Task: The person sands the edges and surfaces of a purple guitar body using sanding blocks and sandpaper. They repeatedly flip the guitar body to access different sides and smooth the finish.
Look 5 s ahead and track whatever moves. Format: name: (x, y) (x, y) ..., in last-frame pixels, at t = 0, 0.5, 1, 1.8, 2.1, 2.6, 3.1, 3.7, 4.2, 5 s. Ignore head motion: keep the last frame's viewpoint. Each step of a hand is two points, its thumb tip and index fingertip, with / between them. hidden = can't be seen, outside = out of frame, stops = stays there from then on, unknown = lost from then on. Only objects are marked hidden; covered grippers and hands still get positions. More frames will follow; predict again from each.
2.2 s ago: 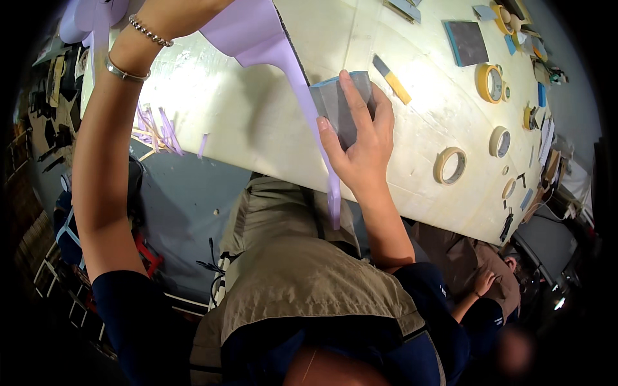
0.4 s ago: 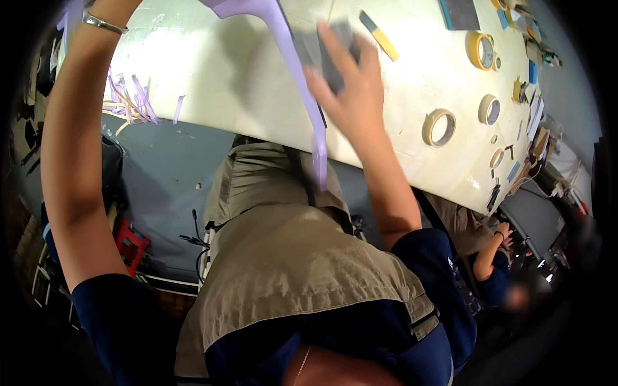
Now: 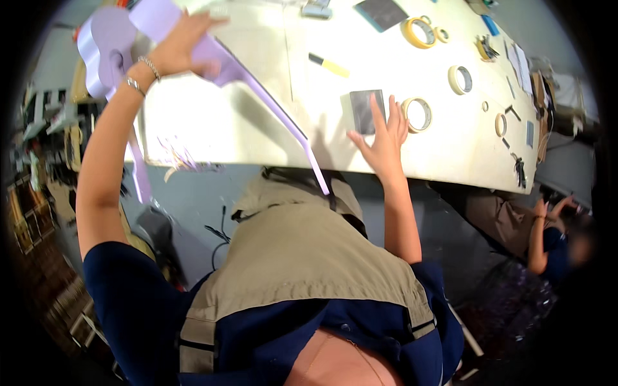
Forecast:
purple ukulele with dark fretboard: (208, 54) (301, 81) (393, 368) outside outside outside outside outside outside hidden
purple ukulele with taped fretboard: (108, 58) (108, 58) (108, 58) (108, 58) (108, 58) (108, 58) (108, 58) (118, 48) (195, 88) (301, 166)
thick grey sanding block: (367, 111) (379, 113) stops
left hand: (209, 61)/(226, 22) (286, 144)/(342, 106) (389, 325)/(426, 335) (401, 272)/(410, 266) (401, 272)/(409, 265) (401, 259)/(401, 253) (166, 92)/(178, 80) (117, 117)/(123, 105) (68, 173)/(77, 159) (154, 140)/(164, 109)
right hand: (355, 132)/(373, 102) (310, 227)/(346, 193) outside outside outside outside (353, 226)/(352, 222) (322, 171)/(322, 167) (346, 114)/(353, 69) (401, 117)/(361, 101)

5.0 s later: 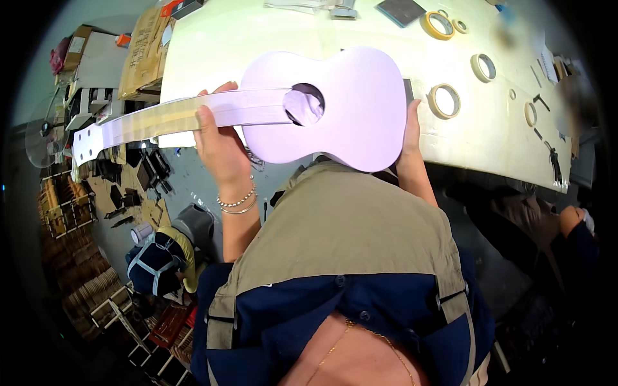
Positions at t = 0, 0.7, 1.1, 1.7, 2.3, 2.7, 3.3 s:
purple ukulele with taped fretboard: (309, 108) (318, 106) (315, 102) (273, 101) (250, 105) (273, 106) (271, 90)
thick grey sanding block: (408, 92) (408, 92) (408, 92) (408, 92) (397, 93) (412, 66) (412, 66)
small grey-blue sandpaper piece: (343, 13) (343, 13) (343, 13) (343, 13) (343, 13) (344, 14) (326, 64)
left hand: (195, 109)/(204, 91) (190, 100)/(206, 82) (188, 102)/(204, 87) (175, 127)/(194, 107) (166, 134)/(182, 119) (194, 90)/(209, 88) (266, 76)/(265, 72)
right hand: (419, 98)/(382, 88) (428, 95)/(388, 87) (428, 91)/(391, 83) (415, 112)/(417, 108) (382, 106)/(402, 84) (351, 26)/(351, 14) (340, 56)/(333, 65)

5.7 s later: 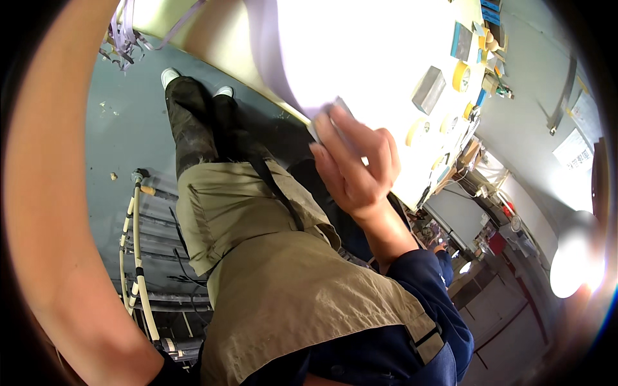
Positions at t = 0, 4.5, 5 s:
small grey-blue sandpaper piece: (330, 118) (341, 92) (362, 141)
right hand: (319, 142)/(322, 121) (330, 130)/(334, 104) (356, 159)/(363, 139)

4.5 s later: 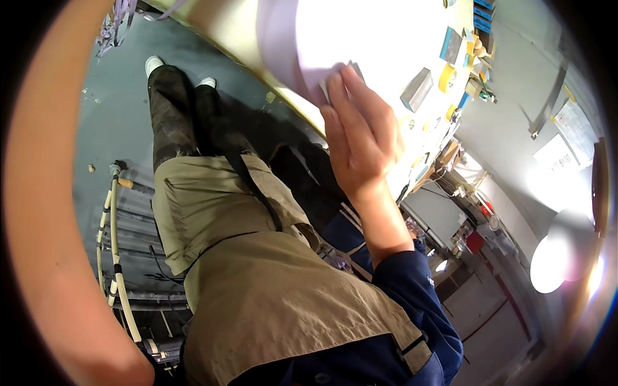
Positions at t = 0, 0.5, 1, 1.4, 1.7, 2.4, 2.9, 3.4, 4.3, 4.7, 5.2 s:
purple ukulele with taped fretboard: hidden hidden hidden outside outside (302, 12) (385, 8) (325, 17) (360, 14) (461, 54) (459, 132)
flat dark sanding pad with blue edge: (451, 45) (451, 45) (451, 45) (451, 45) (440, 38) (372, 87) (335, 46) (481, 53) hidden hidden (485, 89)
small grey-blue sandpaper piece: (342, 81) (359, 131) (239, 65) (443, 25) (443, 25) (443, 25) (443, 25) (443, 25) hidden hidden hidden
right hand: (326, 119)/(335, 92) (350, 149)/(361, 128) (259, 98)/(232, 70) (444, 40)/(463, 44) (428, 38)/(447, 39) (297, 118)/(343, 71) (250, 101)/(292, 36) (411, 40)/(475, 37) (400, 157)/(367, 86) (430, 170)/(401, 97) (411, 171)/(386, 114)

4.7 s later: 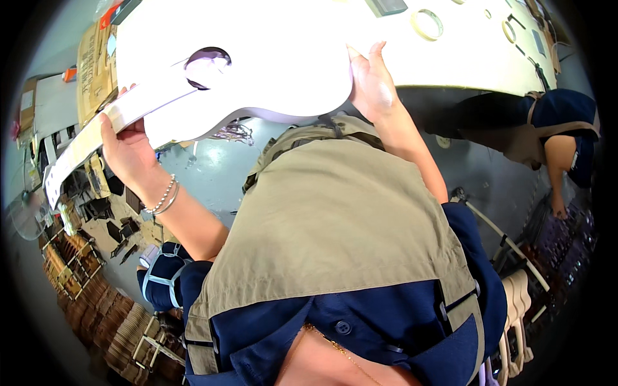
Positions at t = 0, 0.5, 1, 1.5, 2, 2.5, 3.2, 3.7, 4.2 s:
purple ukulele with taped fretboard: (232, 69) (256, 71) (258, 79) (232, 100) (239, 115) (235, 161) (243, 117) (254, 79) (253, 80)
left hand: (102, 115)/(115, 99) (110, 110)/(121, 89) (126, 180)/(96, 102) (118, 203)/(111, 157) (154, 183)/(162, 163) (204, 166)/(212, 146) (138, 155)/(130, 147) (184, 81)/(133, 56) (150, 118)/(115, 101)
right hand: (389, 38)/(327, 39) (412, 50)/(354, 45) (348, 88)/(357, 48) (343, 99)/(353, 44) (325, 120)/(331, 35) (305, 174)/(267, 108) (322, 97)/(333, 30) (321, 94)/(331, 19) (333, 85)/(348, 21)

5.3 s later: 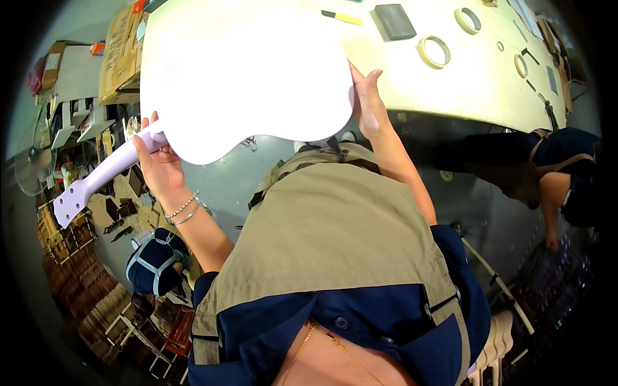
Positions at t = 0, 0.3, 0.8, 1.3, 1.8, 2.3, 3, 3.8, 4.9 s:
purple ukulele with taped fretboard: (237, 92) (238, 77) (232, 64) (254, 92) (280, 88) (299, 78) (240, 100) (194, 151) (128, 227)
left hand: (133, 140)/(148, 121) (138, 128)/(151, 109) (126, 113)/(137, 95) (144, 116)/(158, 89) (163, 119)/(165, 81) (155, 114)/(158, 81) (104, 174)/(96, 131) (94, 267)/(97, 229) (88, 205)/(79, 194)
right hand: (379, 68)/(337, 55) (289, 65)/(315, 17) (343, 104)/(328, 107) (363, 88)/(358, 73) (379, 81)/(377, 63) (383, 75)/(368, 63) (353, 75)/(327, 92) (310, 80)/(288, 98) (316, 84)/(292, 103)

